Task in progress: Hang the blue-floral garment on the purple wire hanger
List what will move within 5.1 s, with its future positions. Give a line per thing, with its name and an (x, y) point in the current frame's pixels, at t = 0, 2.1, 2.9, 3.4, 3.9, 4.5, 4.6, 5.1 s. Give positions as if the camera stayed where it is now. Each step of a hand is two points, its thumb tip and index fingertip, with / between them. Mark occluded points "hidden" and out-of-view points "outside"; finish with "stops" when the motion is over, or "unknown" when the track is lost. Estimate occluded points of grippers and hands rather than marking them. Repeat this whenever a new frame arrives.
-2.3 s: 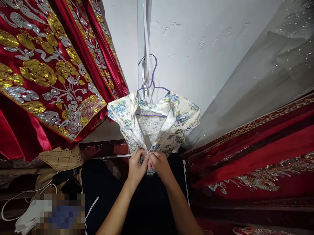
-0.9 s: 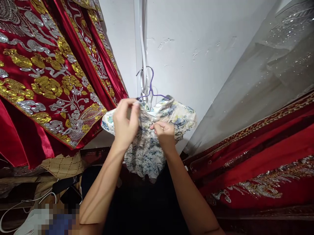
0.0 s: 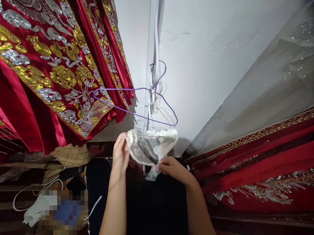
blue-floral white garment: (151, 149) (163, 142) (193, 144) (128, 175) (136, 133) (140, 139) (138, 138) (146, 131)
purple wire hanger: (145, 101) (163, 96) (184, 86) (129, 129) (142, 82) (150, 95) stops
left hand: (126, 137)/(127, 138) (135, 106)/(140, 101) (134, 101)/(136, 89) (141, 115)/(132, 133) (95, 96)/(119, 105) (132, 149)/(130, 144) (132, 152)/(131, 146) (146, 159)/(144, 153)

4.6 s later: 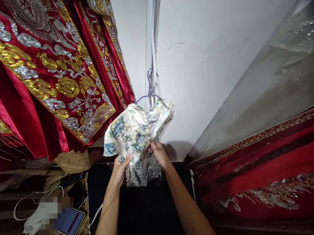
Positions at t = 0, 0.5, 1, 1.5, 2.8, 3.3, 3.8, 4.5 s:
blue-floral white garment: (139, 142) (146, 135) (151, 135) (151, 134) (155, 136) (162, 156) (158, 166) (149, 146)
purple wire hanger: (149, 100) (149, 100) (149, 100) (149, 100) (149, 100) (149, 100) (149, 100) (157, 106)
left hand: (133, 156)/(132, 150) (148, 163)/(145, 157) (148, 165)/(148, 167) (150, 164)/(149, 168) (112, 136)/(116, 141) (157, 162)/(158, 166) (148, 156)/(147, 154) (124, 125)/(125, 125)
right hand: (150, 140)/(150, 148) (152, 155)/(153, 169) (150, 154)/(148, 163) (151, 133)/(149, 137) (157, 156)/(157, 165) unknown

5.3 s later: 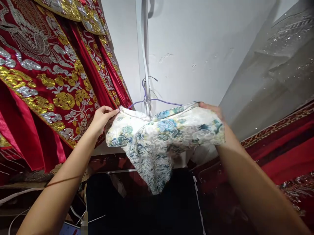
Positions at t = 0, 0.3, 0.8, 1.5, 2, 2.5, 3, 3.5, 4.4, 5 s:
blue-floral white garment: (159, 140) (159, 142) (134, 192) (143, 145) (143, 150) (139, 149) (149, 142) (152, 143) (145, 144) (150, 172)
purple wire hanger: (150, 103) (140, 101) (113, 139) (157, 103) (148, 113) stops
left hand: (120, 113)/(115, 114) (121, 108)/(120, 112) (129, 123)/(133, 124) (118, 144)/(125, 142) (136, 181)/(132, 166) (135, 182)/(133, 169) (150, 175)/(149, 172) (153, 174)/(153, 179) (101, 130)/(105, 132) (138, 158)/(141, 161)
right hand: (190, 105)/(187, 113) (171, 102)/(168, 96) (137, 143)/(132, 125) (170, 127)/(178, 104) (164, 154)/(164, 156) (148, 166)/(149, 172) (149, 173)/(148, 181) (155, 119)/(153, 125) (152, 160)/(151, 168) (155, 164)/(154, 172)

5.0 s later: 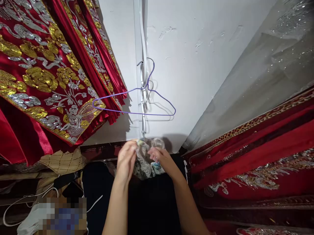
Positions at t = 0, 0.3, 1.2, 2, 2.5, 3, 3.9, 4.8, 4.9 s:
blue-floral white garment: (146, 159) (146, 165) (139, 145) (156, 133) (162, 136) (189, 163) (130, 131) (133, 140) (132, 139)
purple wire hanger: (140, 99) (140, 99) (140, 99) (153, 93) (149, 91) (152, 113) (134, 79) (139, 94) (139, 94)
left hand: (135, 146)/(138, 149) (154, 155)/(161, 153) (114, 150)/(113, 154) (120, 106)/(127, 100) (126, 104)/(127, 103) (141, 112)/(142, 105) unknown
right hand: (152, 151)/(150, 159) (153, 138)/(141, 150) (157, 113)/(157, 116) (189, 114)/(194, 105) (173, 100)/(170, 103) (174, 150)/(175, 155) (164, 98)/(166, 82) (148, 138)/(144, 138) (153, 140)/(150, 143)

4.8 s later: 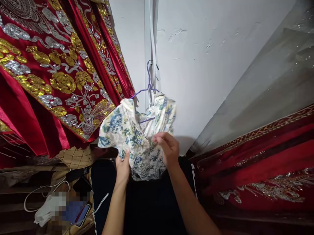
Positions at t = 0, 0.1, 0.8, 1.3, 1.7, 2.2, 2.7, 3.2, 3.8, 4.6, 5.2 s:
blue-floral white garment: (141, 139) (139, 139) (142, 130) (153, 130) (144, 132) (147, 134) (154, 133) (165, 141) (153, 152) (142, 144) (150, 145)
purple wire hanger: (149, 95) (149, 95) (149, 95) (149, 95) (149, 95) (149, 95) (149, 95) (149, 95) (149, 95) (149, 95) (156, 98)
left hand: (128, 149)/(127, 146) (128, 150)/(127, 147) (141, 159)/(135, 151) (152, 161)/(152, 165) (144, 159)/(143, 163) (154, 105)/(154, 106) (111, 137)/(113, 138) (166, 158)/(168, 159) (140, 155)/(143, 155) (115, 127)/(119, 126) (127, 103)/(132, 98)
right hand: (156, 138)/(151, 138) (160, 141)/(157, 143) (148, 152)/(149, 159) (154, 138)/(152, 145) (157, 100)/(154, 107) (155, 108)/(152, 114) (157, 146)/(156, 154) (170, 139)/(158, 149) (158, 127)/(151, 122) (171, 121)/(170, 123) (176, 123)/(176, 105)

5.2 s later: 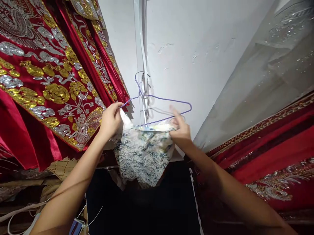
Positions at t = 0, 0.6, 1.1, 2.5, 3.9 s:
blue-floral white garment: (145, 151) (160, 137) (148, 146) (142, 135) (150, 135)
purple wire hanger: (149, 106) (144, 98) (115, 107) (158, 91) (150, 103)
left hand: (121, 111)/(126, 106) (117, 109)/(119, 110) (117, 107)/(116, 112) (117, 142)/(123, 139) (149, 166)/(148, 165)
right hand: (169, 128)/(168, 111) (184, 96)/(173, 106) unknown

